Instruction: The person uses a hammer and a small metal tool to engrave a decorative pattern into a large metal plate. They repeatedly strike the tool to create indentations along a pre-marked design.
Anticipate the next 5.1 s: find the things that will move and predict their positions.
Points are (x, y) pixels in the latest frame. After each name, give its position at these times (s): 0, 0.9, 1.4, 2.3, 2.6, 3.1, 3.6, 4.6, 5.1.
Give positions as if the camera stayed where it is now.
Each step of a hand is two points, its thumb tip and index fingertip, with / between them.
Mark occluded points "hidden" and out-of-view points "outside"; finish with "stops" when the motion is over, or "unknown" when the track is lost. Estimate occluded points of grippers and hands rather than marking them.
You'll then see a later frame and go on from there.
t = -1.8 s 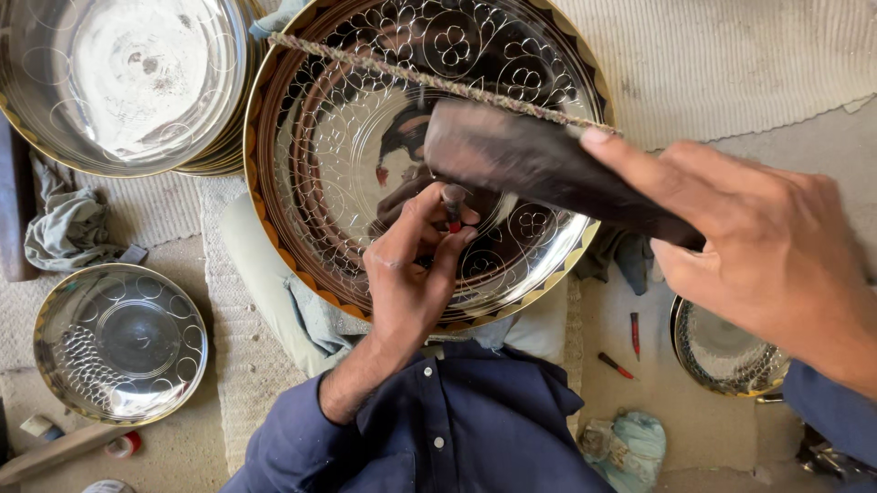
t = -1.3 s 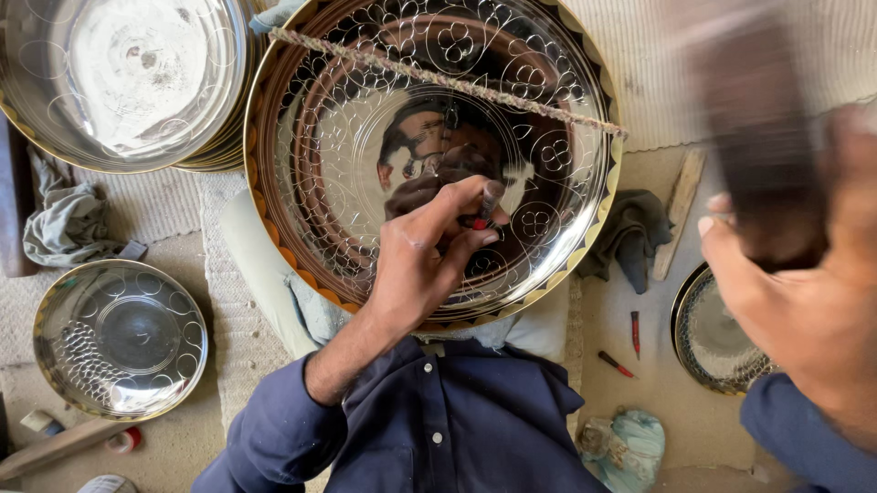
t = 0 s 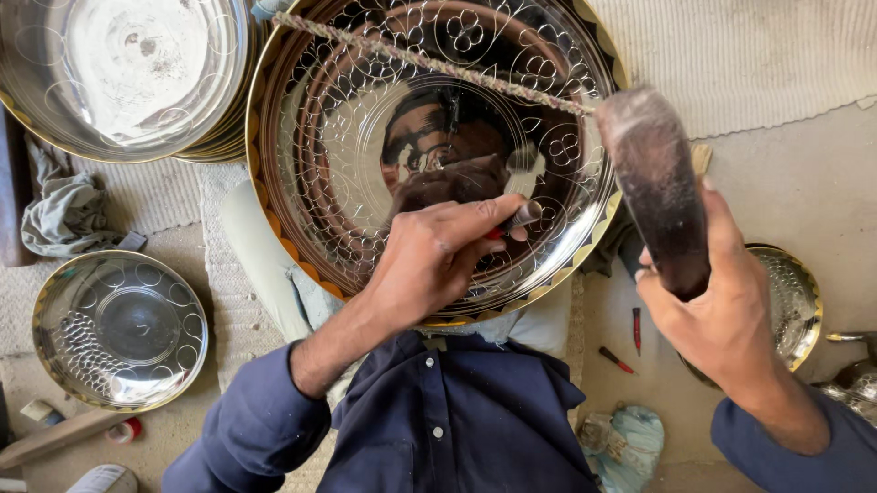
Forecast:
dark wooden mallet: (660, 192) (674, 248) (611, 309) (559, 157) (536, 149) (661, 229) (731, 299) (797, 137) (617, 251)
small metal chisel with red band: (507, 226) (527, 247) (530, 282) (452, 221) (435, 231) (463, 221) (519, 252) (474, 229) (523, 258)
left hand: (487, 241)/(520, 194) (506, 263)/(544, 225) (501, 277)/(561, 276) (462, 237)/(453, 195) (456, 240)/(427, 217) (479, 237)/(470, 189) (501, 268)/(550, 230) (483, 250)/(473, 201) (496, 270)/(545, 231)
right hand: (650, 273)/(702, 184) (643, 309)/(701, 233) (615, 339)/(654, 302) (656, 229)/(609, 128) (657, 201)/(606, 86) (600, 278)/(641, 232) (628, 338)/(729, 305) (681, 235)/(731, 176) (651, 313)/(662, 243)

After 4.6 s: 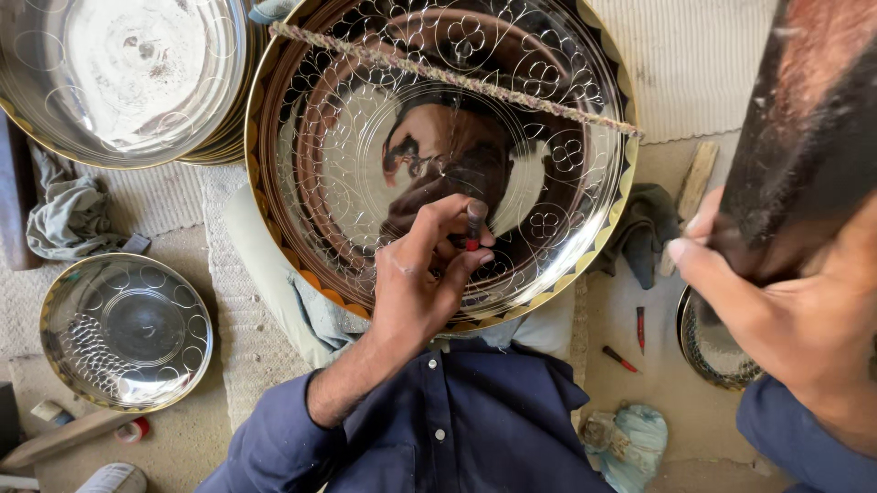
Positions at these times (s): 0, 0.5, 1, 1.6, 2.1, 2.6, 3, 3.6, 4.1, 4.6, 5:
dark wooden mallet: (802, 137) (618, 251) (633, 308) (569, 222) (529, 174) (624, 273) (653, 250) (787, 141) (599, 271) (635, 350) (657, 250)
small metal chisel with red band: (473, 231) (522, 259) (528, 266) (472, 244) (430, 244) (511, 258) (509, 260) (478, 240) (514, 264) (526, 316) (491, 243)
left hand: (482, 252)/(471, 203) (496, 272)/(544, 232) (507, 273)/(566, 247) (470, 260)/(479, 216) (456, 257)/(422, 223) (499, 284)/(528, 234) (496, 284)/(526, 232) (482, 266)/(483, 216) (503, 287)/(537, 236) (490, 313)/(551, 308) (486, 267)/(499, 214)
right hand: (682, 236)/(734, 176) (654, 313)/(664, 243) (606, 345)/(669, 306) (637, 274)/(631, 189) (654, 229)/(564, 163) (637, 321)/(676, 266) (640, 308)/(676, 235) (666, 240)/(718, 170) (640, 330)/(643, 258) (616, 358)/(680, 335) (651, 294)/(729, 238)

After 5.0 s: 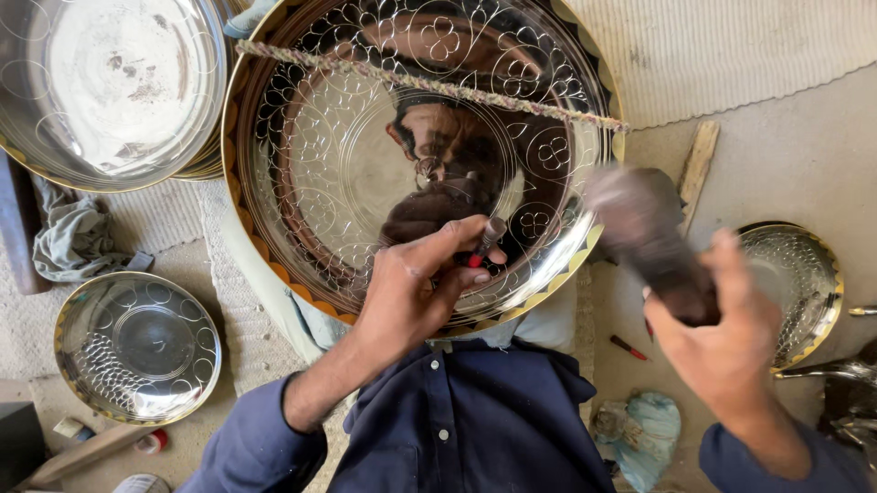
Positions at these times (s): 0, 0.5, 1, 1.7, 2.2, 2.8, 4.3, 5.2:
dark wooden mallet: (655, 244) (536, 192) (608, 249) (662, 271) (657, 206) (648, 251) (564, 204) (588, 239)
small metal chisel with red band: (482, 246) (439, 245) (495, 258) (509, 274) (473, 246) (506, 272) (459, 247) (480, 251)
left hand: (480, 271)/(488, 218) (452, 265)/(433, 220) (486, 285)/(513, 231) (487, 295)/(536, 248) (475, 277)/(472, 220) (493, 296)/(528, 240) (462, 278)/(458, 224) (479, 281)/(486, 224)
right hand: (652, 288)/(727, 229) (613, 226)/(555, 163) (633, 297)/(646, 229) (642, 326)/(678, 267) (667, 265)/(720, 179) (636, 315)/(676, 233) (654, 251)/(597, 171) (682, 284)/(620, 220)

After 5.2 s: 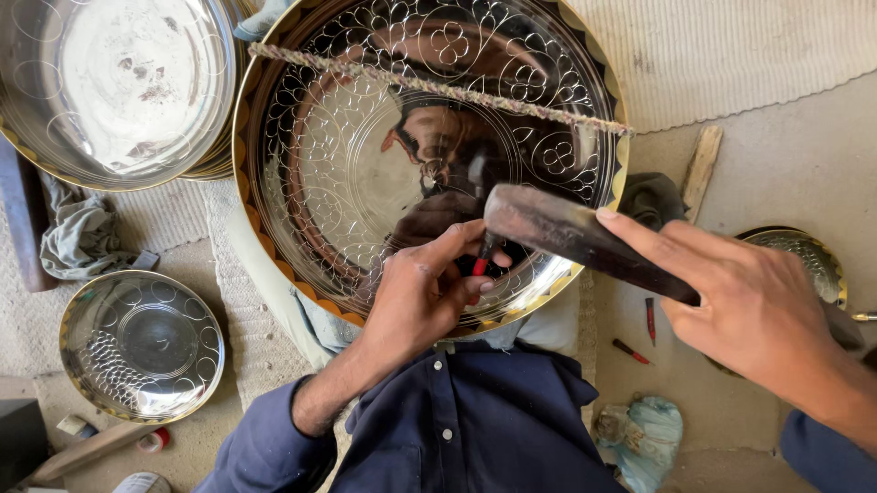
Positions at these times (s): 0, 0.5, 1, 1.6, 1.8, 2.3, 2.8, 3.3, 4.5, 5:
dark wooden mallet: (592, 242) (590, 246) (575, 229) (552, 141) (551, 189) (595, 222) (619, 215) (702, 229) (671, 194) (682, 264)
small metal chisel with red band: (485, 253) (478, 250) (464, 254) (428, 255) (450, 250) (475, 253) (432, 477) hidden (378, 251) (410, 223)
large engraved metal plate with gold rim: (430, 155) (430, 155) (430, 155) (430, 155) (430, 155) (430, 155) (430, 155) (430, 155) (414, 191) (423, 179)
left hand: (483, 283)/(491, 226) (477, 281)/(486, 230) (464, 287)/(468, 230) (452, 277)/(420, 234) (460, 283)/(450, 233) (471, 284)/(482, 229) (452, 477)/(439, 462) outside (387, 258)/(376, 248) (420, 250)/(410, 206)
right hand: (685, 288)/(624, 224) (661, 301)/(617, 219) (641, 273)/(605, 194) (622, 219)/(585, 99) (632, 261)/(576, 140) (660, 276)/(613, 193) (624, 284)/(644, 192) (617, 282)/(693, 219) (589, 247)/(656, 204) (586, 285)/(642, 254)

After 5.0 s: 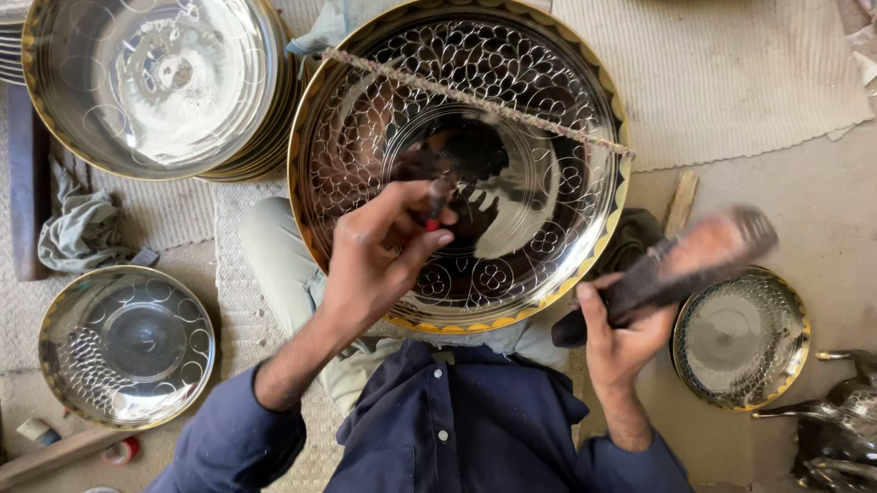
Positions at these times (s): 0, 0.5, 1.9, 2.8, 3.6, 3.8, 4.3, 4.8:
dark wooden mallet: (671, 271) (666, 314) (601, 257) (594, 328) (650, 284) (633, 242) (578, 216) (618, 309)
small metal chisel with red band: (436, 210) (506, 229) (512, 242) (525, 287) (520, 255) (509, 238) (472, 220) (513, 273)
left hand: (441, 237)/(439, 193) (491, 250)/(524, 204) (482, 254)/(533, 222) (502, 283)/(555, 288) (491, 261)/(544, 240) (479, 249)/(521, 216) (463, 237)/(476, 190) (487, 273)/(541, 260)
right hand: (585, 289)/(636, 262) (588, 343)/(631, 313) (614, 323)/(663, 255) (566, 352)/(621, 336) (599, 328)/(654, 284) (609, 305)/(652, 237) (632, 273)/(616, 196) (580, 348)/(647, 306)

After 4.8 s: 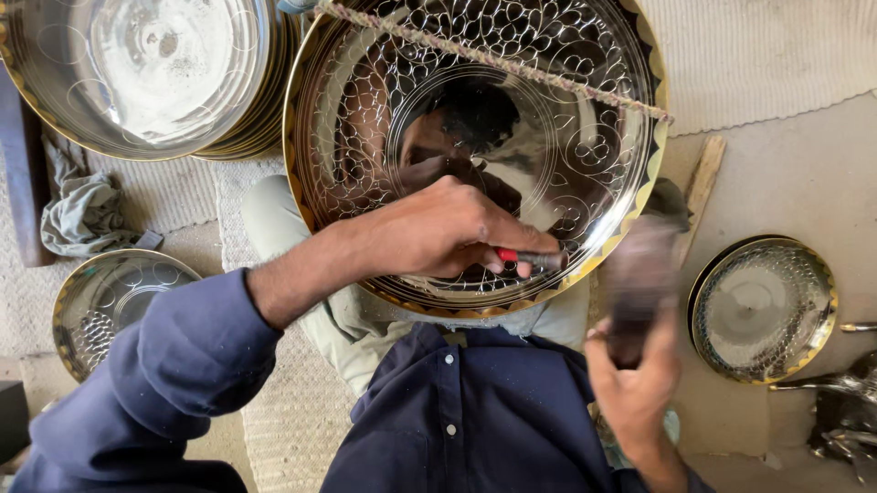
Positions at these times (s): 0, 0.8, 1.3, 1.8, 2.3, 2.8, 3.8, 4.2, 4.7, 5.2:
dark wooden mallet: (640, 290) (665, 283) (631, 228) (574, 168) (639, 243) (579, 302) (591, 203) (561, 183) (602, 180) (598, 270)
small metal chisel with red band: (526, 257) (520, 230) (504, 216) (447, 203) (509, 232) (511, 274) (477, 207) (443, 203) (467, 213) (503, 243)
left hand: (497, 257)/(559, 244) (489, 247)/(547, 215) (470, 226)/(517, 193) (455, 221)/(447, 173) (481, 242)/(527, 210) (483, 275)/(545, 268) (461, 225)/(488, 179) (448, 223)/(444, 171) (458, 234)/(474, 191) (473, 260)/(522, 231)
right hand: (597, 331)/(673, 288) (613, 322)/(702, 299) (636, 293)/(673, 221) (647, 226)/(632, 129) (630, 301)/(668, 228) (573, 338)/(614, 310) (639, 265)/(635, 188) (634, 226)/(587, 151) (635, 261)/(626, 173) (601, 323)/(642, 258)

